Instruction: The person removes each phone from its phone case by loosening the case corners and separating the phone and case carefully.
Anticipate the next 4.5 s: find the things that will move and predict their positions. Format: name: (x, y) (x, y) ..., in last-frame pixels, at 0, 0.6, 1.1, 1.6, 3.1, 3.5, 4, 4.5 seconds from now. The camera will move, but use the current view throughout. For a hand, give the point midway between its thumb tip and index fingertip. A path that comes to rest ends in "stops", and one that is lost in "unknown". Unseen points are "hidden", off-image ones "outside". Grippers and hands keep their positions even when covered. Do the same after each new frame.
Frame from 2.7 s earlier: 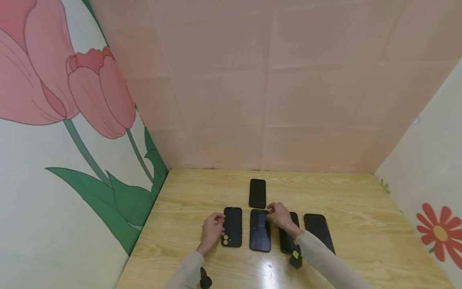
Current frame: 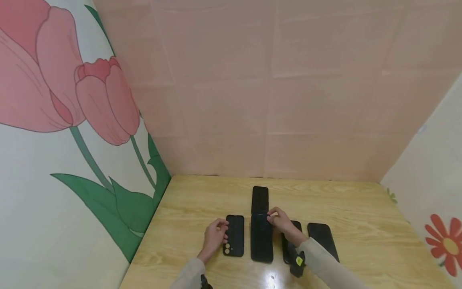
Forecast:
black smartphone with silver edge: (262, 238) (260, 237) (259, 236) (258, 234) (254, 232) (255, 231) stops
black phone case with camera cutouts: (262, 239) (260, 239) (259, 237) (258, 236) (254, 234) (255, 232) stops
left hand: (235, 226) (239, 225) (245, 224) (245, 222) (258, 228) (259, 226) (257, 225) (258, 221)

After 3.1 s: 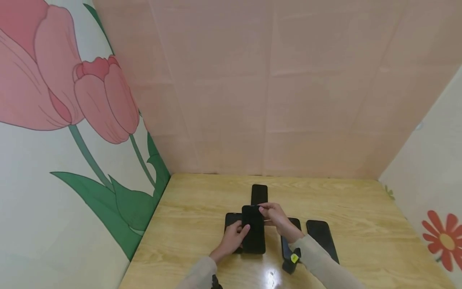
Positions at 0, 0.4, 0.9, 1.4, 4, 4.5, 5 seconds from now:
black smartphone with silver edge: (253, 230) (254, 228) (251, 226) (253, 225) (248, 225) (247, 222) (246, 218)
black phone case with camera cutouts: (253, 231) (254, 230) (251, 228) (253, 226) (248, 227) (247, 223) (246, 220)
left hand: (257, 226) (258, 223) (256, 222) (257, 218) (252, 219) (251, 217) (249, 214)

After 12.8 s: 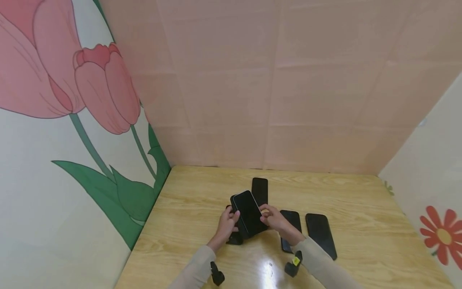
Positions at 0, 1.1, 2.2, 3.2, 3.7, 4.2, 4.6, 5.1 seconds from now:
black smartphone with silver edge: (250, 213) (263, 205) (278, 191) (284, 193) stops
black phone case with camera cutouts: (243, 220) (244, 217) (247, 220) (248, 220) (248, 221) (249, 222) stops
right hand: (269, 216) (280, 209) (293, 195) (298, 195) unknown

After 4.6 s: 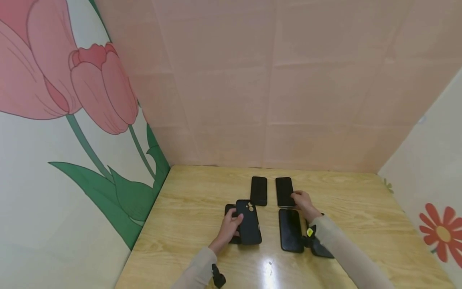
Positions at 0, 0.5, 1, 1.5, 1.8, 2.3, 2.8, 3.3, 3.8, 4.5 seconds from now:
black phone case with camera cutouts: (248, 222) (251, 223) (253, 225) (253, 224) (255, 225) stops
left hand: (249, 212) (252, 212) (254, 214) stops
right hand: (302, 193) (302, 194) (303, 195) (304, 195) (303, 197) (302, 206) (302, 208) (302, 211) stops

